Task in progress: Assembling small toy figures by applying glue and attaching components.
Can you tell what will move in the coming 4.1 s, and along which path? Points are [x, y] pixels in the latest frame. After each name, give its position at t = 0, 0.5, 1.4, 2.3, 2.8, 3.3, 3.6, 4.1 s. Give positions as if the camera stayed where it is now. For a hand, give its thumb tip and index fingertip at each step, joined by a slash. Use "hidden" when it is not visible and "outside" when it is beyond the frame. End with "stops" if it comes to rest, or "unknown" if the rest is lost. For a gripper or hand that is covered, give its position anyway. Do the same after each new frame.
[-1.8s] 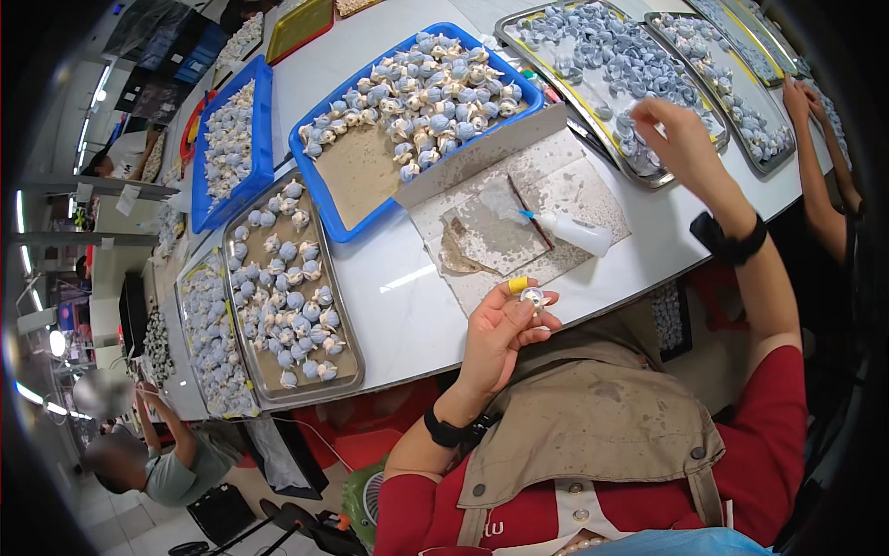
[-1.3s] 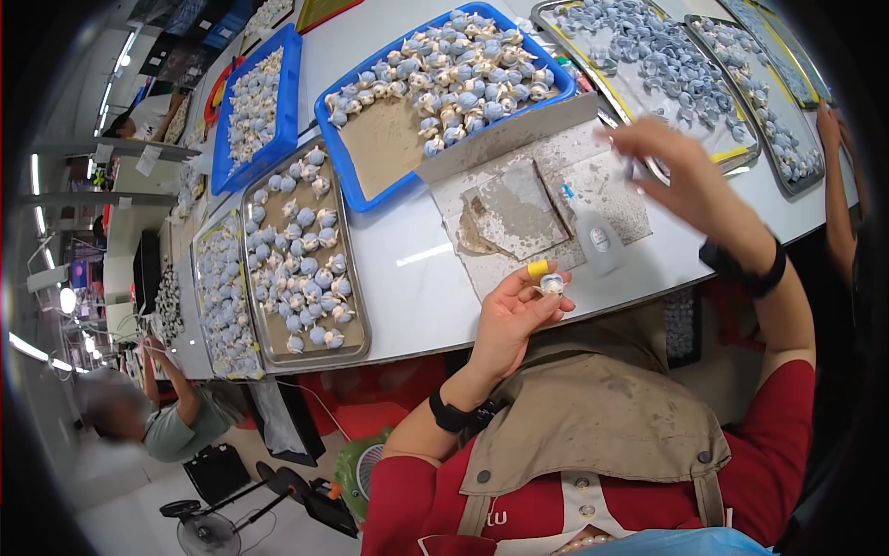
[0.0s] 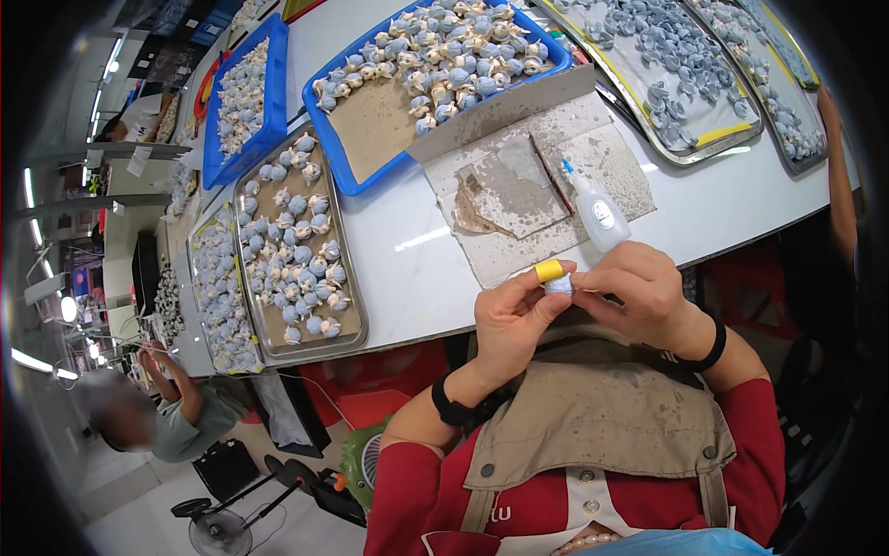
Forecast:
glue bottle with blue nozzle: [600, 214] [600, 214] [600, 214] [621, 197] [644, 259] [622, 290] [624, 287] [629, 281]
small blue and cream toy figure: [557, 285] [581, 299] hidden hidden hidden hidden hidden hidden
small blue and cream toy figure: hidden hidden hidden [523, 278] [549, 273] stops
small pale blue toy cap: [557, 284] [581, 300] hidden hidden hidden hidden hidden hidden
left hand: [564, 297]/[562, 262] [579, 320]/[582, 281] [301, 167]/[288, 164] [511, 267]/[521, 252] [559, 283]/[553, 250] stops
right hand: [583, 294]/[584, 271] [587, 321]/[571, 267] [615, 251]/[603, 227] [616, 222]/[631, 198] [635, 274]/[654, 244] [607, 298]/[632, 268] [610, 291]/[635, 265] [613, 286]/[637, 263]

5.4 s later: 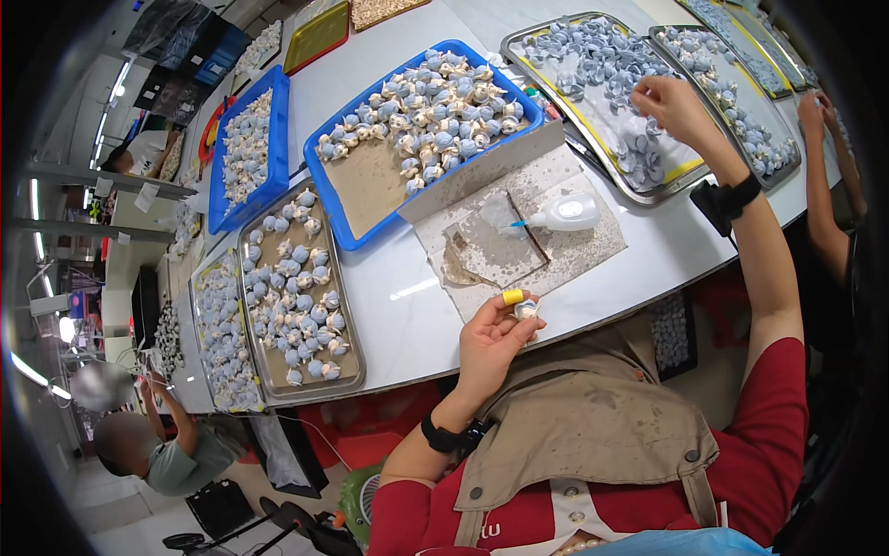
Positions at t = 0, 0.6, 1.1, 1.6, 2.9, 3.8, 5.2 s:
glue bottle with blue nozzle: [567, 213] [567, 213] [567, 213] [567, 213] [567, 213] [567, 213] [599, 316]
small blue and cream toy figure: [525, 310] [519, 301] [522, 308] [526, 312] [550, 335] hidden hidden
small pale blue toy cap: hidden [580, 245] [521, 304] [526, 311] [550, 337] hidden hidden
left hand: [530, 320]/[526, 294] [530, 321]/[518, 280] [528, 320]/[517, 281] [527, 320]/[525, 291] [552, 351]/[555, 318] [297, 232]/[280, 232] [533, 325]/[522, 296]
right hand: [638, 104]/[637, 100] [594, 243]/[582, 224] [544, 318]/[537, 297] [544, 321]/[540, 304] [554, 354]/[534, 310] [583, 272]/[572, 242] [588, 322]/[608, 297]

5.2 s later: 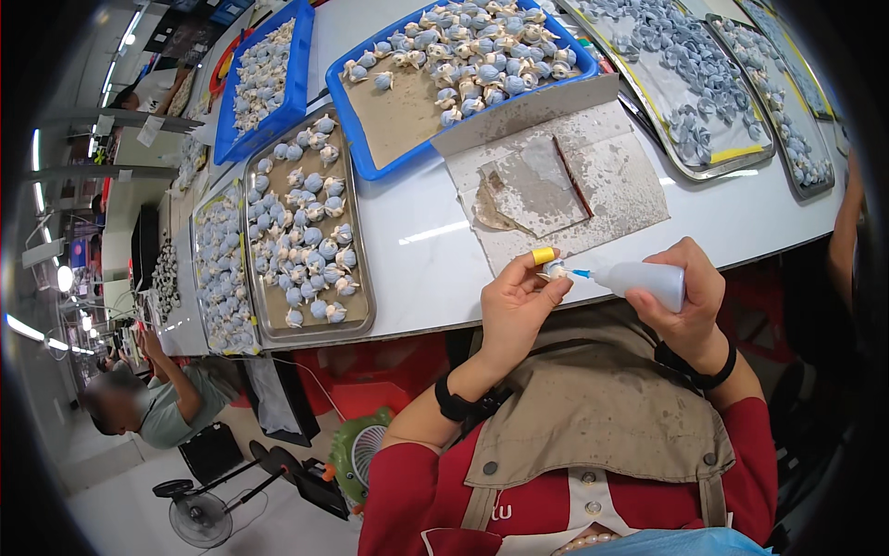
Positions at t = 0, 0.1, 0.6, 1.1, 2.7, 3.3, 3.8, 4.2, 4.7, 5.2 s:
glue bottle with blue nozzle: [643, 284] [639, 286] [640, 278] [643, 269] [618, 175] stops
small blue and cream toy figure: [553, 270] [556, 270] [556, 269] [552, 269] [564, 267] [565, 265] [577, 287] [596, 297] hidden hidden
small blue and cream toy figure: [383, 81] [383, 81] [383, 81] [383, 81] [383, 81] [383, 81] [383, 81] [383, 81] [383, 81] [441, 141]
small pale blue toy cap: hidden hidden hidden hidden [565, 266] [565, 263] [576, 286] [596, 298] hidden hidden
left hand: [566, 283]/[556, 250] [567, 282]/[557, 250] [562, 281]/[552, 251] [556, 278]/[549, 250] [561, 273]/[561, 240] [563, 271]/[567, 243] [571, 301]/[572, 260] [595, 315]/[597, 285] [495, 243]/[485, 220] [403, 68]/[380, 63]
right hand: [629, 288]/[654, 265] [622, 291]/[650, 268] [622, 281]/[649, 262] [630, 271]/[654, 251] [578, 285]/[574, 258] [583, 278]/[587, 266] [582, 299]/[578, 237] [600, 311]/[589, 267] [592, 278]/[580, 228] [634, 238]/[628, 226]

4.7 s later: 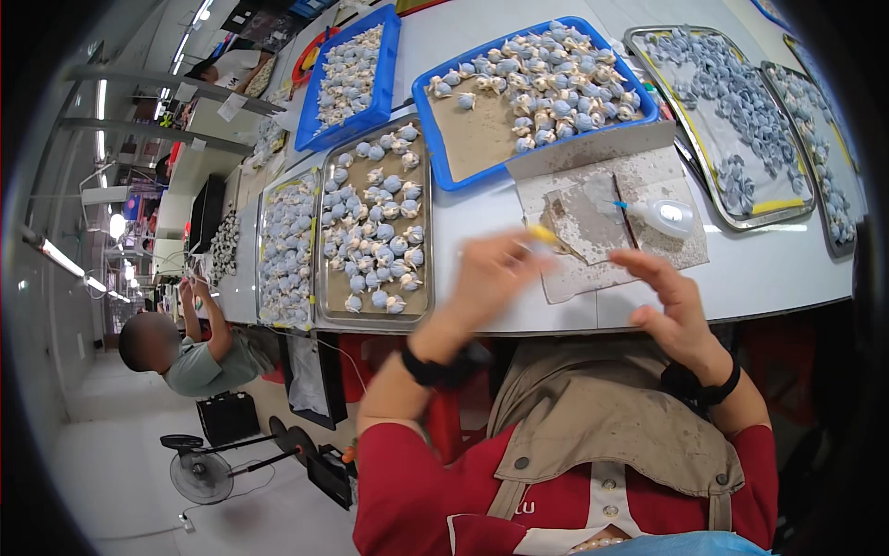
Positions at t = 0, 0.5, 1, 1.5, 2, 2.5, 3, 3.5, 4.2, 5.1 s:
glue bottle with blue nozzle: [664, 217] [664, 217] [668, 221] [685, 305] [661, 318] [670, 314] [687, 292] [662, 207] stops
small blue and cream toy figure: [467, 101] [513, 165] [575, 272] [596, 291] [598, 298] [598, 298] [593, 294] [598, 295] [605, 289] [607, 293]
small pale blue toy cap: hidden hidden hidden hidden hidden hidden hidden hidden [759, 148] [608, 293]
left hand: [549, 263]/[542, 241] [482, 91]/[461, 82] [575, 291]/[581, 250] [602, 305]/[601, 276] [608, 312]/[600, 284] [605, 313]/[597, 285] [596, 304]/[590, 280] [596, 309]/[596, 281] [601, 302]/[604, 272] [604, 303]/[610, 274]
right hand: [628, 305]/[624, 259] [671, 274]/[667, 263] [677, 239]/[683, 210] [677, 309]/[691, 292] [650, 321]/[672, 305] [656, 315]/[679, 300] [671, 296]/[692, 281] [759, 173]/[764, 167] [758, 157]/[759, 145] [619, 311]/[626, 296]

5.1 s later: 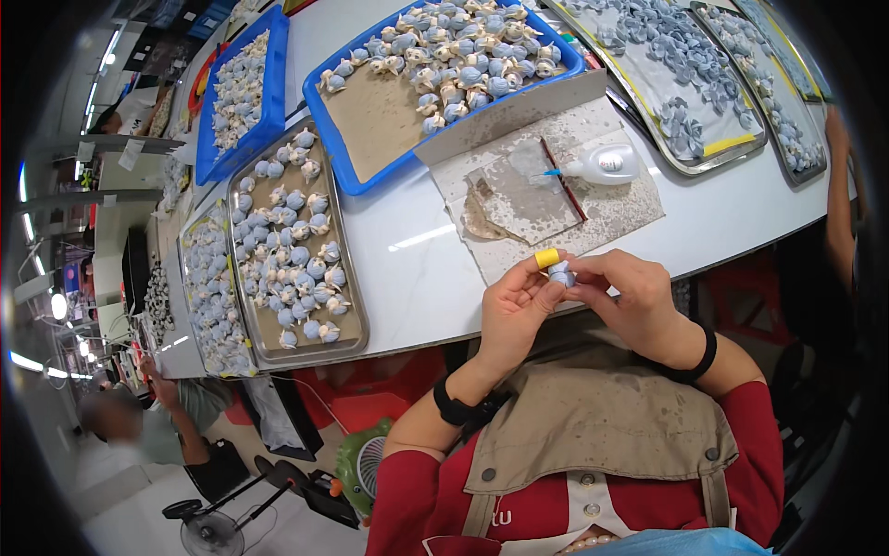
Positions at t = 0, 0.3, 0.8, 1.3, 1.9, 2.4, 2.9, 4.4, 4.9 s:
glue bottle with blue nozzle: [606, 164] [606, 164] [606, 164] [606, 164] [606, 164] [606, 164] [613, 186] [635, 275] [634, 208]
small blue and cream toy figure: [561, 275] [553, 282] [573, 301] [599, 316] hidden hidden hidden hidden hidden
small blue and cream toy figure: hidden hidden hidden hidden hidden hidden [528, 266] [550, 271] [548, 268]
small pale blue toy cap: [561, 272] [553, 280] [572, 301] [599, 318] hidden hidden hidden hidden hidden
left hand: [560, 285]/[559, 250] [551, 286]/[554, 259] [573, 321]/[574, 273] [605, 338]/[605, 302] [375, 210]/[355, 199] [435, 97]/[412, 78] [531, 281]/[525, 240] [558, 282]/[548, 252] [543, 275]/[545, 251]
right hand: [578, 290]/[583, 273] [573, 293]/[580, 286] [582, 314]/[567, 255] [604, 330]/[589, 285] [602, 265]/[592, 198] [649, 214]/[640, 197] [625, 206]/[628, 174] [620, 280]/[646, 263] [629, 217]/[644, 199]

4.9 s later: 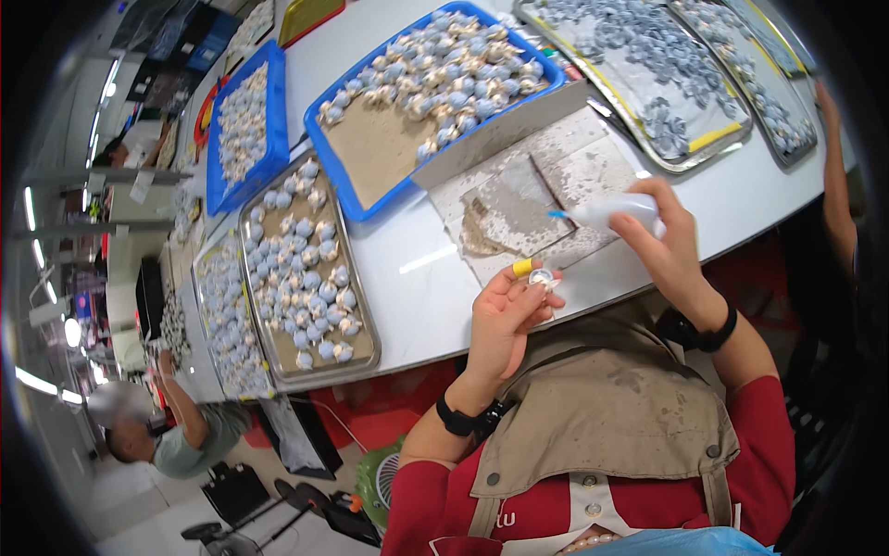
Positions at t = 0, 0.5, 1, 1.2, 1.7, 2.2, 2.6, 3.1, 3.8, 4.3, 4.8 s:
glue bottle with blue nozzle: [618, 213] [594, 187] [594, 187] [594, 187] [594, 187] [594, 187] [594, 187] [594, 187] [594, 187] [615, 203] [650, 261]
small blue and cream toy figure: [542, 279] [550, 280] [554, 278] [553, 285] [556, 287] [576, 304] [593, 314] hidden hidden hidden hidden
small blue and cream toy figure: hidden hidden hidden hidden hidden hidden hidden hidden hidden [524, 291] [555, 285]
small pale blue toy cap: hidden hidden [594, 265] [555, 282] [555, 286] [575, 304] [593, 315] hidden hidden hidden hidden
left hand: [537, 286]/[538, 263] [545, 287]/[547, 267] [548, 283]/[548, 256] [549, 291]/[551, 261] [556, 298]/[554, 270] [577, 322]/[574, 279] [595, 331]/[596, 299] [383, 236]/[367, 228] [408, 126]/[399, 100] [541, 297]/[542, 272] [567, 296]/[559, 264]
right hand: [613, 222]/[628, 203] [667, 89]/[671, 88] [598, 282]/[599, 239] [564, 313]/[564, 277] [575, 299]/[576, 292] [584, 319]/[567, 263] [598, 329]/[579, 287] [605, 272]/[588, 229] [627, 195]/[619, 176] [617, 221]/[623, 195] [648, 264]/[657, 243]

